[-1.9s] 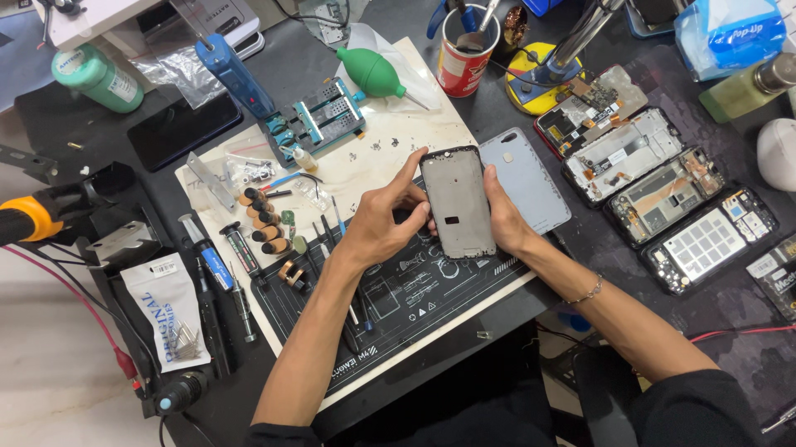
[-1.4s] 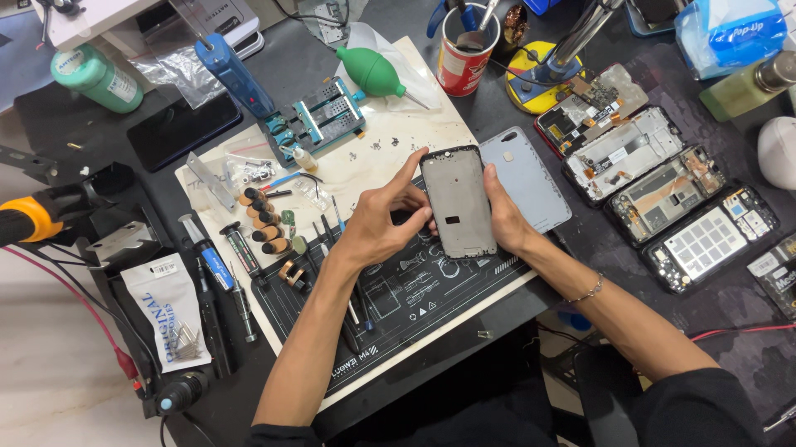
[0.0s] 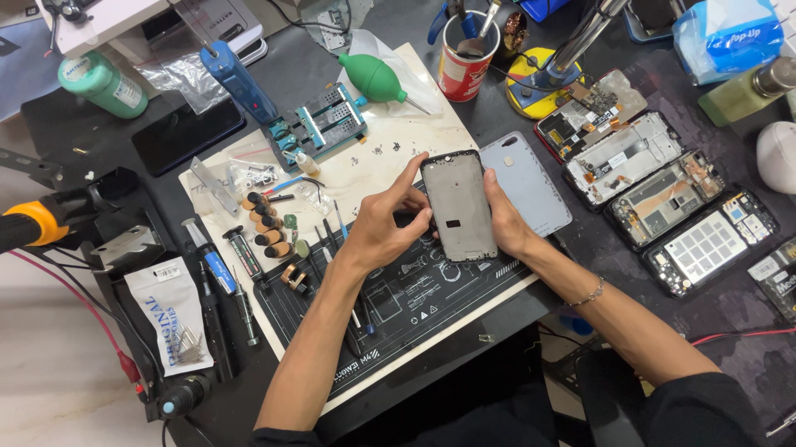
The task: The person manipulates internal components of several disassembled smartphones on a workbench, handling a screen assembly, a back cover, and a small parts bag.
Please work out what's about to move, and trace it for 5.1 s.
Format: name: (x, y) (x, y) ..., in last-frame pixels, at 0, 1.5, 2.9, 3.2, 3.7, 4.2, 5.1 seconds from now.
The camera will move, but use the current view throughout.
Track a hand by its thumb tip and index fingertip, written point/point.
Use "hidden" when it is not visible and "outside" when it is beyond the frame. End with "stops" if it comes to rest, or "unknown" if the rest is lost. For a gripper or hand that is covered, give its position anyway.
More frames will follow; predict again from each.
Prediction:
right hand: (493, 168)/(437, 184) (489, 170)/(436, 187) (488, 171)/(438, 188) (489, 170)/(443, 181) (490, 170)/(438, 185) (489, 172)/(441, 183) (482, 181)/(433, 198)

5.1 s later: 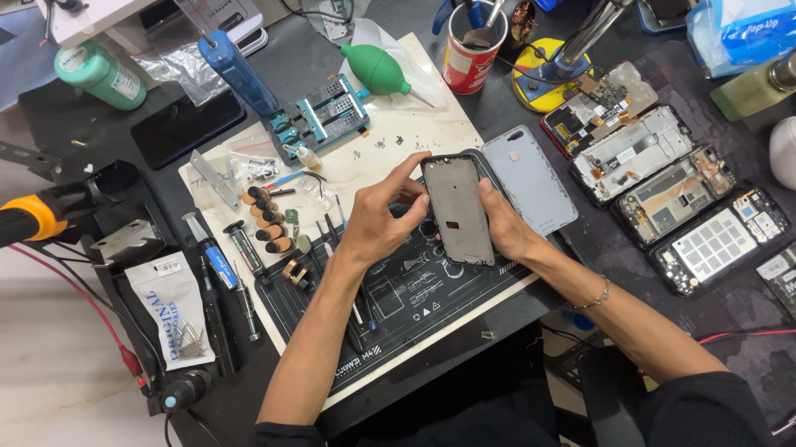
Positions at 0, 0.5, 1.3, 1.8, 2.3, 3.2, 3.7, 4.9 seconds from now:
left hand: (426, 201)/(427, 152) (423, 195)/(424, 154) (413, 188)/(416, 170) (416, 194)/(418, 173) (412, 194)/(417, 189) (421, 209)/(416, 201) (418, 199)/(418, 206) (420, 195)/(421, 197)

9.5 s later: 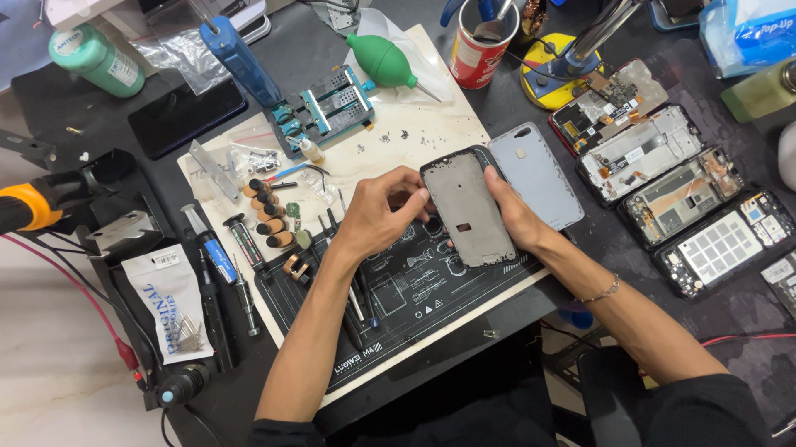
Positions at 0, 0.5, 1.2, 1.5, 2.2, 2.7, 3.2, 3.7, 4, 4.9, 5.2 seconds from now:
right hand: (490, 167)/(445, 187) (489, 167)/(447, 187) (489, 170)/(447, 195) (485, 171)/(446, 201) (484, 173)/(444, 202) (490, 167)/(446, 191) (490, 168)/(448, 188) (484, 176)/(446, 199) stops

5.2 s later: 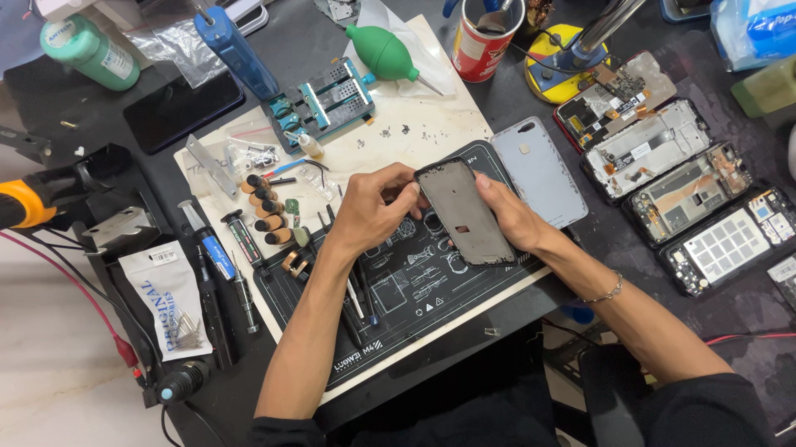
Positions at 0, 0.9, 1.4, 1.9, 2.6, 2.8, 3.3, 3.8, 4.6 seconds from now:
right hand: (480, 176)/(444, 184) (484, 169)/(449, 205) (478, 170)/(436, 194) (482, 164)/(437, 192) (483, 164)/(439, 193) (479, 172)/(438, 196) (479, 175)/(440, 187) stops

